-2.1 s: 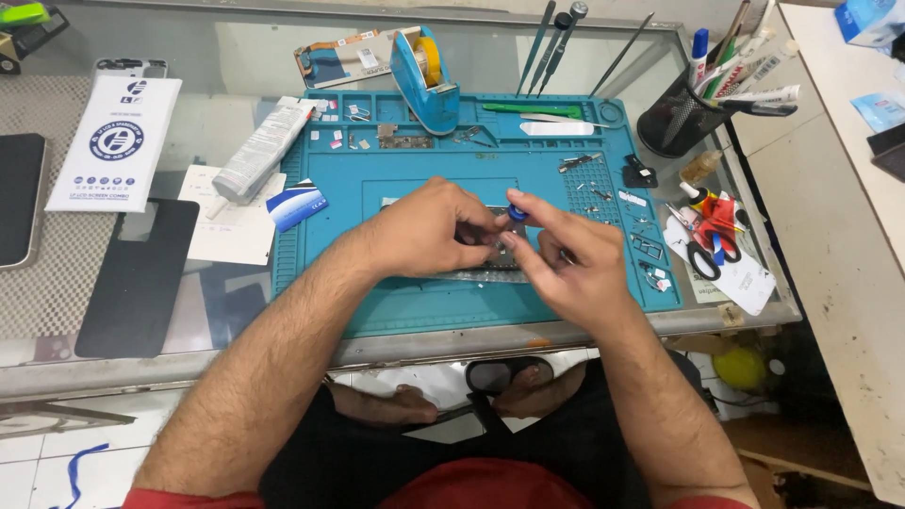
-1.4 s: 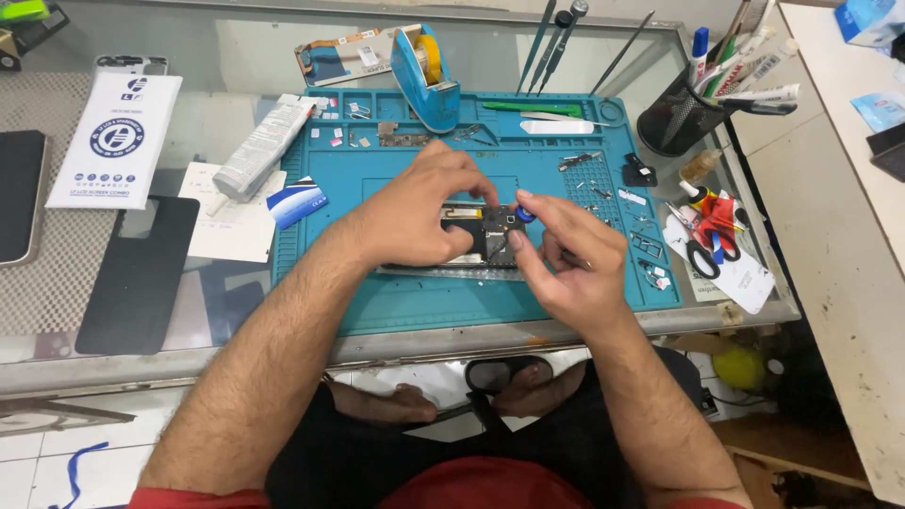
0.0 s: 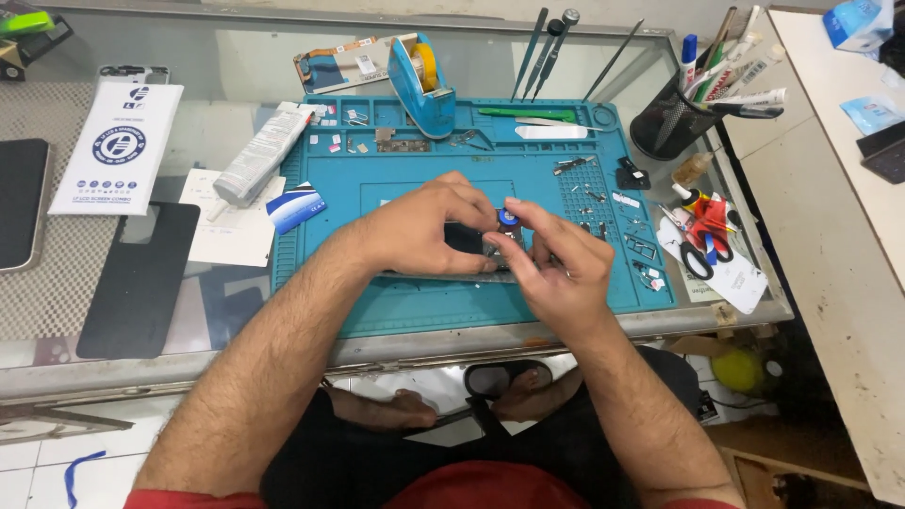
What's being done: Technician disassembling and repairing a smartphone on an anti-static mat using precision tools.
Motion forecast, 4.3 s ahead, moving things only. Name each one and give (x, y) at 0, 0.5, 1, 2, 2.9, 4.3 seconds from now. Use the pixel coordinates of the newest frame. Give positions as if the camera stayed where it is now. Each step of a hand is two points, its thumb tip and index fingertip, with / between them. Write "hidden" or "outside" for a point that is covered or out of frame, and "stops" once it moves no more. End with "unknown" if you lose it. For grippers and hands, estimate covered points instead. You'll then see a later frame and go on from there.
blue-capped precision screwdriver: (502, 230) (471, 126) (454, 111) (454, 111) (469, 155) (485, 195)
metal tweezers: hidden (717, 201) (709, 213) (694, 224) (562, 250) (553, 248)
left hand: (488, 269)/(503, 244) (473, 164)/(489, 156) (457, 142)/(468, 133) (457, 143)/(468, 131) (452, 184)/(468, 193) (463, 230)/(472, 229)
right hand: (494, 234)/(507, 200) (748, 175)/(686, 161) (671, 206)/(680, 197) (655, 214)/(662, 207) (524, 244)/(524, 238) (520, 247)/(519, 237)

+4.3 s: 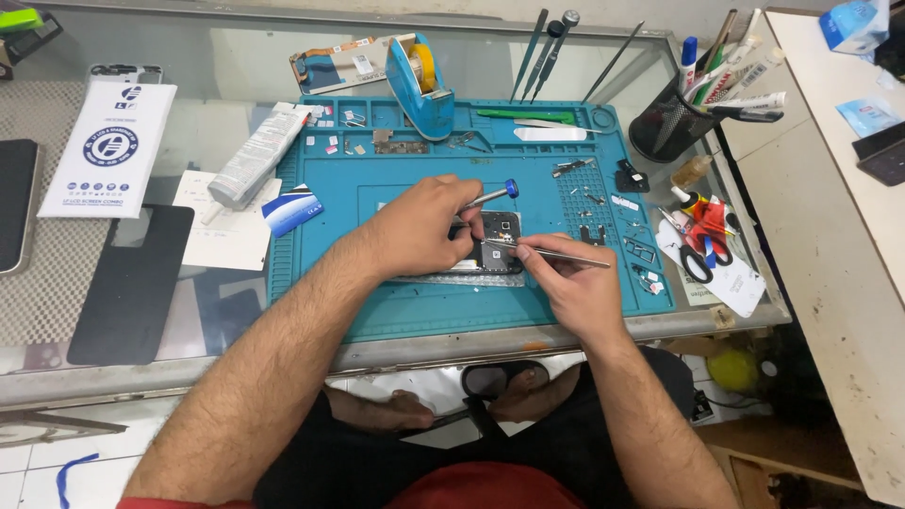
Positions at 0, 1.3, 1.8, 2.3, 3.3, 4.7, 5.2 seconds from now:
blue-capped precision screwdriver: (484, 199) (489, 204) (480, 180) (471, 173) stops
metal tweezers: (552, 253) (555, 255) (639, 244) (693, 234) (684, 220) (683, 212) (675, 207)
left hand: (461, 235)/(470, 234) (461, 238)/(474, 235) (464, 222)/(463, 217) (461, 213)/(455, 206) stops
right hand: (518, 251)/(518, 242) (525, 254)/(526, 243) (593, 231)/(604, 218) (655, 223)/(663, 213) (654, 223)/(656, 206) (653, 208)/(658, 204) (650, 203)/(656, 201)

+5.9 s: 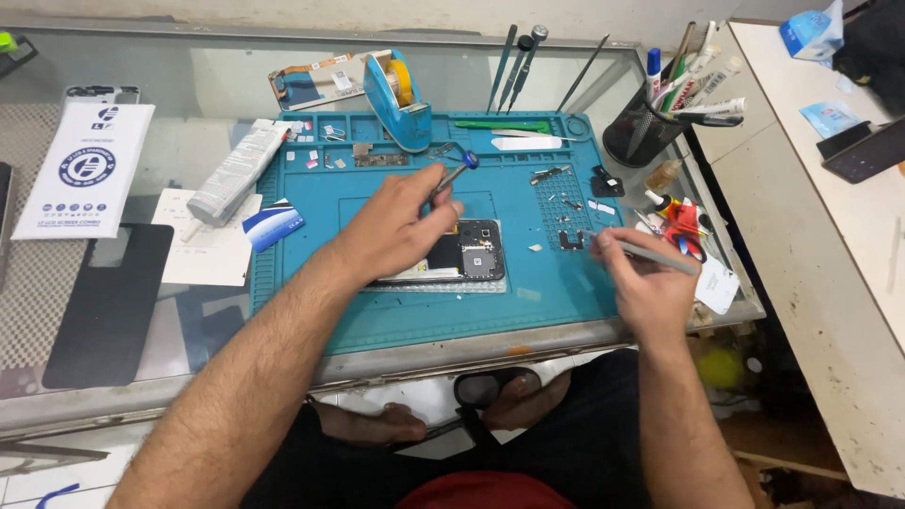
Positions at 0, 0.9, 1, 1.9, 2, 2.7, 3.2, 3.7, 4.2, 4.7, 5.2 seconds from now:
blue-capped precision screwdriver: (448, 180) (464, 194) (465, 195) (469, 202) (469, 202) (471, 207) stops
metal tweezers: (641, 253) (550, 273) (551, 273) (551, 274) (551, 274) (550, 276) (549, 277) (559, 276) (565, 273) (554, 275) (553, 276)
left hand: (454, 208)/(442, 214) (478, 206)/(482, 200) (478, 206)/(482, 200) (481, 214)/(484, 208) stops
right hand: (596, 235)/(599, 232) (515, 264)/(520, 253) (516, 263)/(519, 255) (516, 266)/(517, 256) (516, 266)/(518, 255) (516, 270)/(518, 259) (517, 268)/(518, 259) (525, 266)/(530, 258) (531, 263)/(537, 254) (516, 265)/(522, 256) (518, 265)/(521, 258)

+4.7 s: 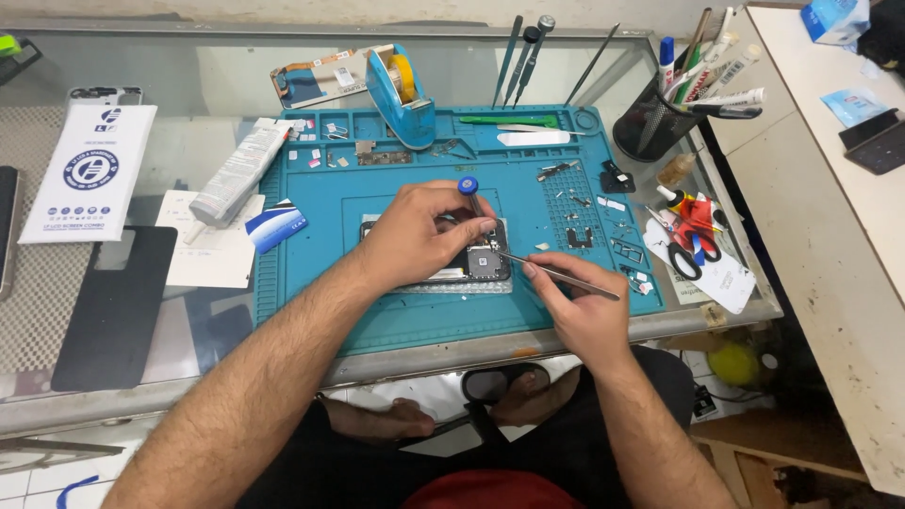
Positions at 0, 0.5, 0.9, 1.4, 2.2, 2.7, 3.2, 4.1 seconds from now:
blue-capped precision screwdriver: (478, 211) (478, 211) (480, 212) (471, 203) (427, 155) (432, 158) (457, 182) (488, 220)
metal tweezers: (561, 277) (560, 278) (560, 277) (563, 279) (684, 230) (680, 231) (665, 258) (577, 291)
left hand: (490, 220)/(495, 211) (490, 219)/(495, 210) (489, 220)/(495, 210) (484, 212)/(489, 202) (446, 160)/(447, 157) (446, 162)/(449, 161) (472, 195)/(475, 186) (500, 233)/(503, 220)
right hand: (523, 267)/(528, 258) (524, 266)/(528, 260) (524, 266)/(528, 259) (528, 267)/(532, 260) (641, 222)/(647, 211) (637, 222)/(643, 211) (617, 245)/(624, 238) (540, 285)/(541, 276)

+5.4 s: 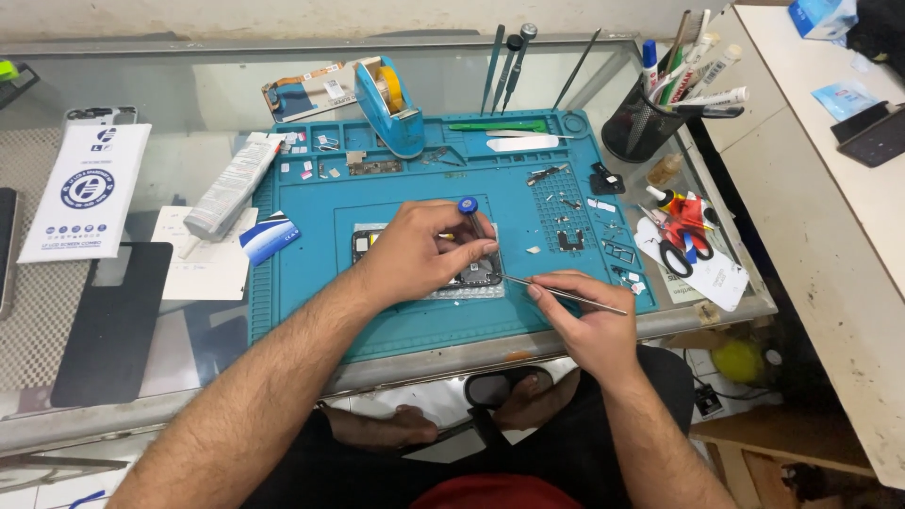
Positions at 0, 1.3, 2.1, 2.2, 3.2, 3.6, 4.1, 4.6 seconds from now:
blue-capped precision screwdriver: (479, 232) (478, 232) (426, 177) (423, 175) (438, 184) (459, 201) (468, 207) (474, 212)
metal tweezers: (567, 294) (586, 288) (669, 224) (662, 221) (669, 201) (575, 250) (565, 254) (566, 254)
left hand: (492, 245)/(495, 231) (491, 241)/(497, 228) (445, 185)/(446, 175) (442, 183)/(443, 174) (454, 192)/(455, 182) (476, 211)/(475, 199) (481, 214)/(481, 203) (487, 220)/(488, 207)
right hand: (531, 290)/(532, 282) (548, 280)/(553, 269) (628, 218)/(634, 208) (629, 222)/(633, 205) (627, 212)/(630, 194) (542, 249)/(543, 237) (530, 252)/(532, 242) (530, 253)/(532, 243)

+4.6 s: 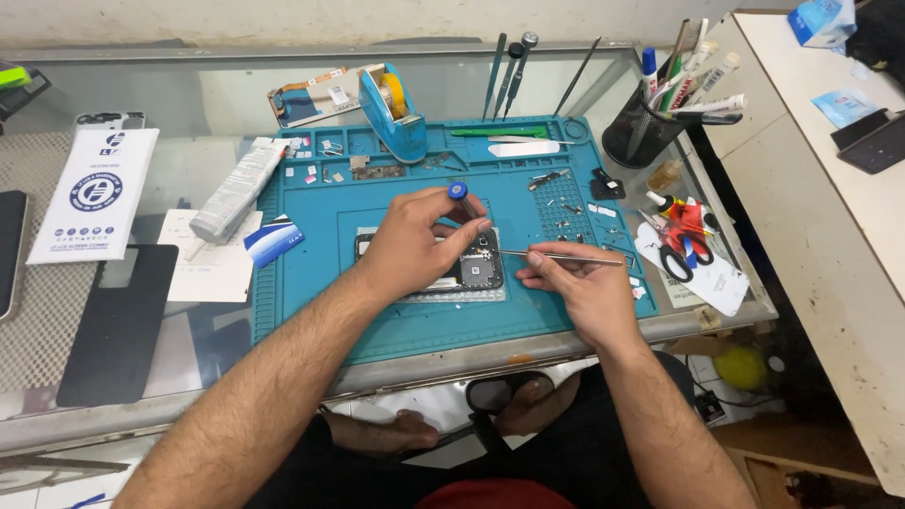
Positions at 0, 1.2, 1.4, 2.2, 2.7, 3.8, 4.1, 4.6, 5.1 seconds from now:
blue-capped precision screwdriver: (472, 215) (476, 220) (476, 220) (476, 222) (454, 204) (435, 186) (436, 186) (446, 198) (451, 203)
metal tweezers: (563, 257) (565, 260) (564, 261) (562, 262) (641, 245) (657, 217) (661, 218) (584, 270) (529, 289)
left hand: (485, 223)/(486, 210) (489, 228)/(490, 215) (489, 228)/(490, 216) (488, 227)/(490, 215) (470, 211)/(470, 202) (450, 192)/(451, 181) (451, 194)/(452, 183) (461, 205)/(461, 193) (464, 210)/(466, 198)
right hand: (527, 255)/(529, 246) (531, 259)/(533, 248) (530, 258)/(532, 248) (530, 260)/(531, 250) (622, 234)/(619, 224) (621, 224)/(623, 208) (627, 222)/(626, 205) (550, 260)/(544, 251) (515, 282)/(494, 270)

